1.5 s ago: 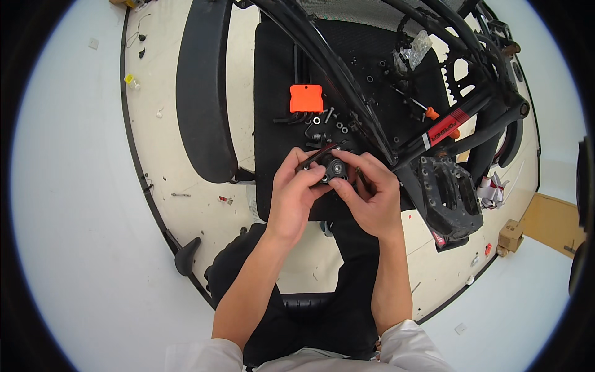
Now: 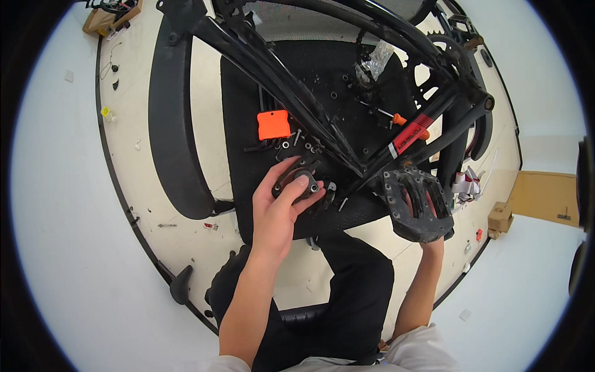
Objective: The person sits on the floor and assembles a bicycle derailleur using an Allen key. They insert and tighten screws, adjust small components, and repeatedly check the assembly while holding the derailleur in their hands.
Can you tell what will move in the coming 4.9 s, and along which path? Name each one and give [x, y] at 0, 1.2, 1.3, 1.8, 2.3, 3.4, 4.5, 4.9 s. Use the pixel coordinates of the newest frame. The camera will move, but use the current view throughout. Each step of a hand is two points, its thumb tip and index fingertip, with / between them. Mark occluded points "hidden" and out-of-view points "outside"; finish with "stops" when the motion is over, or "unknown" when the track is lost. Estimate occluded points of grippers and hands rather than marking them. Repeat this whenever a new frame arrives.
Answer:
black derailleur / brake caliper assembly: [297, 181] [299, 181] [297, 182] [270, 171] [280, 169] [277, 163] [290, 161] [288, 165]
black Allen key: hidden hidden hidden [340, 185] [342, 191] [325, 195] [331, 189] [338, 184]
left hand: [302, 177]/[303, 159] [301, 178]/[304, 160] [301, 179]/[303, 161] [280, 172]/[273, 149] [294, 173]/[281, 147] [290, 161]/[282, 145] [278, 158]/[287, 142] [275, 159]/[286, 141]
right hand: [410, 201]/[409, 193] [411, 190]/[417, 177] [411, 200]/[419, 187] [305, 189]/[309, 183] [308, 184]/[316, 182] [299, 186]/[305, 177] [306, 178]/[308, 167] [311, 179]/[313, 169]

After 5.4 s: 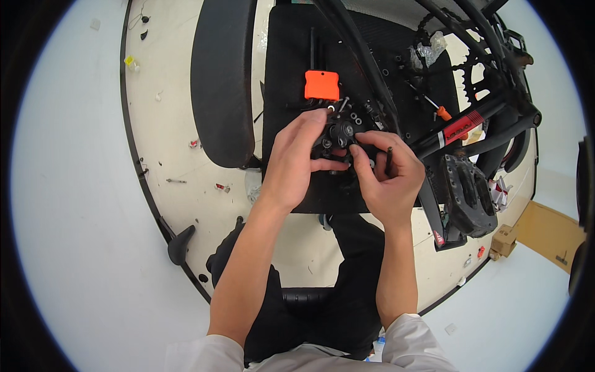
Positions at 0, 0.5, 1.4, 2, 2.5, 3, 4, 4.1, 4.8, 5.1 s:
black derailleur / brake caliper assembly: [336, 136] [322, 138] [328, 133] [327, 134] [328, 135] [331, 132] [331, 140] [335, 147] [340, 161] [334, 165]
left hand: [322, 112]/[338, 116] [334, 126]/[333, 124] [333, 144]/[330, 112] [334, 145]/[331, 120] [333, 144]/[334, 117] [333, 138]/[330, 114] [355, 151]/[338, 121] [357, 159]/[340, 130] [349, 168]/[351, 148] [346, 171]/[345, 153]
right hand: [359, 150]/[362, 140] [354, 153]/[356, 145] [360, 149]/[365, 145] [357, 155]/[361, 145] [358, 152]/[364, 146] [359, 148]/[367, 142] [357, 163]/[362, 158] [356, 169]/[360, 163] [358, 181]/[363, 169] [359, 192]/[363, 179]

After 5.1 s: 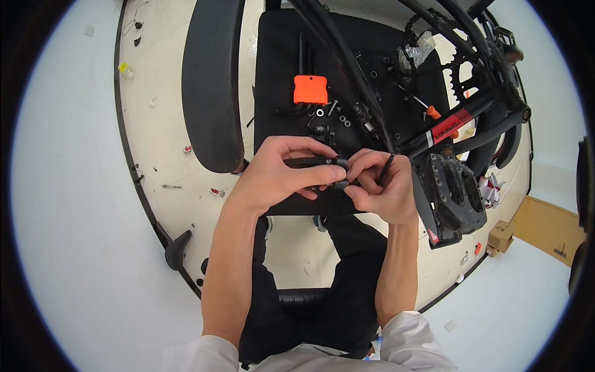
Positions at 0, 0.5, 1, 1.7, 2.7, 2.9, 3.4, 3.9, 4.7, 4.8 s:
black derailleur / brake caliper assembly: [324, 167] [327, 163] [323, 160] [326, 154] [325, 152] [328, 152] [327, 147] [311, 135] [322, 147] [322, 146]
black Allen key: [385, 169] [388, 164] [389, 166] [381, 156] [380, 161] [383, 162] [382, 169] [377, 156] [378, 161] [376, 161]
left hand: [335, 172]/[334, 155] [338, 167]/[334, 152] [334, 162]/[327, 151] [331, 151]/[335, 139] [321, 146]/[339, 130] [329, 147]/[343, 132] [328, 141]/[338, 126] [318, 138]/[323, 119] [336, 159]/[334, 127] [335, 160]/[333, 128]
right hand: [349, 193]/[352, 180] [348, 182]/[357, 169] [356, 169]/[355, 163] [350, 156]/[343, 152] [340, 154]/[340, 146] [343, 151]/[344, 143] [343, 159]/[347, 144] [361, 161]/[353, 143] [348, 153]/[359, 160] [346, 154]/[359, 164]

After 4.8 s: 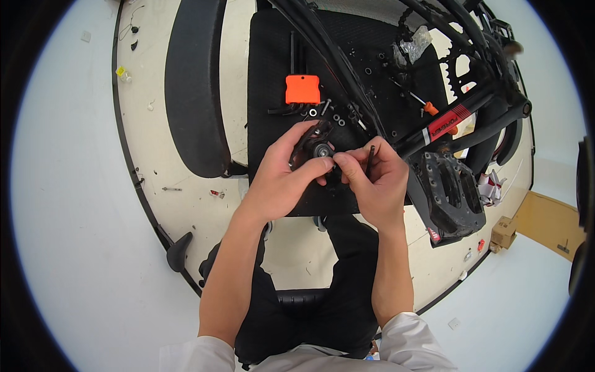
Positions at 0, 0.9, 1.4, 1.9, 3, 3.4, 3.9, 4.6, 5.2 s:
black derailleur / brake caliper assembly: [314, 147] [315, 143] [316, 143] [320, 145] [331, 176] [329, 172] [336, 169] [321, 147] [337, 295]
black Allen key: [370, 161] [369, 170] [374, 172] [370, 168] [370, 191] [372, 187] [384, 185] [361, 182] [288, 354]
left hand: [328, 161]/[326, 128] [320, 154]/[322, 124] [323, 151]/[324, 126] [323, 155]/[328, 127] [324, 189]/[335, 157] [324, 187]/[335, 151] [336, 182]/[340, 137] [328, 156]/[323, 129] [335, 317]/[356, 279]
right hand: [339, 154]/[353, 164] [337, 159]/[347, 159] [342, 159]/[343, 143] [340, 157]/[348, 156] [414, 135]/[408, 164] [411, 138]/[408, 163] [424, 143]/[415, 158] [350, 213]/[354, 207] [307, 356]/[314, 350]

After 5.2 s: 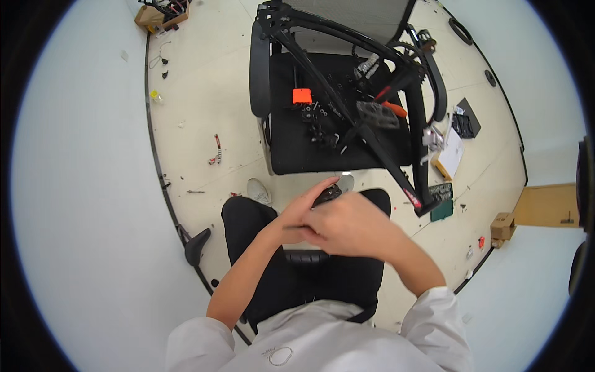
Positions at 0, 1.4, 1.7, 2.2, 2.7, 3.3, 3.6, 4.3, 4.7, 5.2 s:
black derailleur / brake caliper assembly: [328, 194] hidden [330, 366] [334, 361] [336, 356] [341, 354] [342, 360] outside [347, 369] [346, 367]
black Allen key: [296, 227] outside [374, 363] [376, 348] [377, 333] [377, 357] [378, 347] outside [395, 367] [395, 359]
left hand: [330, 215]/[338, 181] [349, 347]/[359, 344] [335, 366]/[347, 361] [342, 345]/[351, 336] [339, 355]/[349, 349] [339, 354]/[353, 343] [341, 360]/[357, 349] outside/[360, 364] outside/[362, 357] outside/[362, 355]
right hand: [310, 230]/[315, 221] outside [382, 364]/[387, 356] outside [400, 328]/[395, 328] [412, 355]/[404, 348] [410, 344]/[402, 337] outside/[424, 367] [422, 366]/[420, 359] [422, 359]/[419, 352]

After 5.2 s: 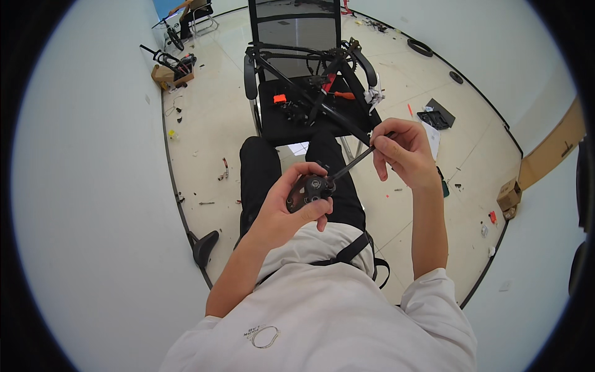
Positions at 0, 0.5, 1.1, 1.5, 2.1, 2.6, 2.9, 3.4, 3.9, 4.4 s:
black derailleur / brake caliper assembly: [311, 191] [312, 191] [318, 196] [318, 196] [320, 197] [319, 197] [318, 198] [315, 187] [306, 195] [308, 208]
black Allen key: [355, 161] [356, 165] [364, 170] [365, 172] [386, 175] [369, 185] [362, 191] [365, 179] [368, 169] hidden
left hand: [325, 199]/[323, 174] [319, 202]/[324, 177] [327, 210]/[333, 182] [328, 209]/[334, 182] [329, 211]/[336, 186] [326, 208]/[334, 184] [330, 211]/[335, 185] [312, 191]/[319, 165] [313, 207]/[308, 169] [310, 222]/[303, 196]
right hand: [377, 141]/[374, 144] [376, 144]/[372, 148] [379, 150]/[377, 153] [386, 153]/[384, 153] [401, 134]/[387, 152] [350, 204]/[340, 194] [346, 208]/[345, 196] [327, 191]/[340, 186] [321, 197]/[336, 192] [321, 192]/[327, 199]

